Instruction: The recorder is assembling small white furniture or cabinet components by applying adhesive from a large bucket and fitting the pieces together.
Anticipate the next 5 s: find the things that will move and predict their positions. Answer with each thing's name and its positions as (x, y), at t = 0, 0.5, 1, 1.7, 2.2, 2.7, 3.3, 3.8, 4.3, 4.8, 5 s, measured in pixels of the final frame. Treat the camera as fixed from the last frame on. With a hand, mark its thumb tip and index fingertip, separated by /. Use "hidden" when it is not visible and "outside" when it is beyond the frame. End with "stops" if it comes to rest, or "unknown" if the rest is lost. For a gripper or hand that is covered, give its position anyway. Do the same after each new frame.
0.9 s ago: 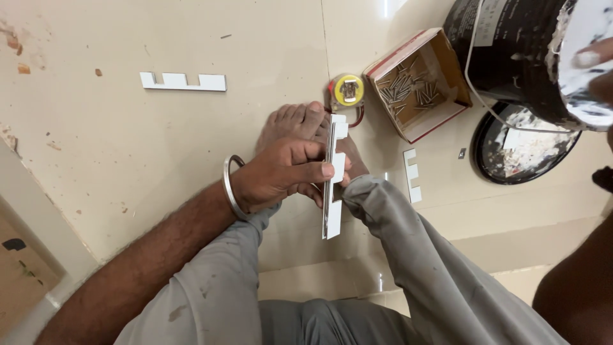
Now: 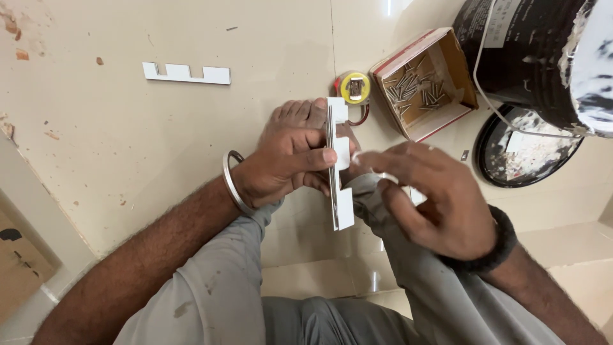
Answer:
stack of white notched strips: (339, 164) (337, 157) (326, 138) (331, 141) (327, 135) (333, 129) (319, 121) (324, 126) (352, 153) (365, 132) (359, 137)
white notched strip: (414, 190) (414, 190) (414, 190) (414, 190) (414, 190) (414, 190) (430, 164) (433, 174) (412, 150) (417, 140) (383, 153)
left hand: (332, 150)/(353, 154) (326, 141)/(351, 143) (311, 124)/(333, 117) (316, 129)/(342, 127) (315, 125)/(336, 105) (324, 122)/(340, 114) (315, 117)/(328, 113) (318, 120)/(333, 115) (353, 154)/(357, 142) (367, 140)/(370, 127) (368, 139)/(370, 127)
right hand: (392, 182)/(370, 152) (388, 204)/(354, 170) (394, 214)/(356, 179) (392, 213)/(357, 176) (469, 164)/(476, 142) (301, 139)/(299, 104) (425, 178)/(451, 165) (429, 184)/(453, 169) (420, 145)/(436, 107) (407, 130)/(443, 70) (393, 137)/(428, 76)

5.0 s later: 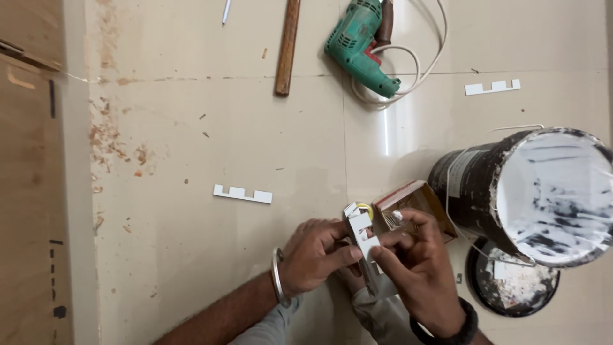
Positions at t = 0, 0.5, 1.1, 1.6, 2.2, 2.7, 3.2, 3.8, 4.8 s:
stack of white notched strips: (358, 247) (356, 249) (355, 244) (341, 219) (343, 223) (340, 226) (349, 254) (341, 237) (337, 236)
white notched strip: (370, 253) (365, 249) (359, 242) (342, 218) (345, 222) (342, 225) (351, 253) (342, 236) (339, 235)
left hand: (363, 248)/(365, 242) (362, 254)/(366, 244) (353, 239)/(361, 238) (332, 218)/(346, 211) (338, 223)/(350, 212) (335, 225)/(349, 216) (350, 252)/(347, 248) (340, 235)/(350, 228) (325, 219)/(345, 218)
right hand: (380, 249)/(397, 213) (371, 252)/(397, 214) (368, 252)/(395, 216) (364, 261)/(383, 217) (359, 264)/(375, 221) (356, 267)/(371, 222) (357, 274)/(387, 209) (361, 265)/(390, 209) (363, 284)/(378, 229)

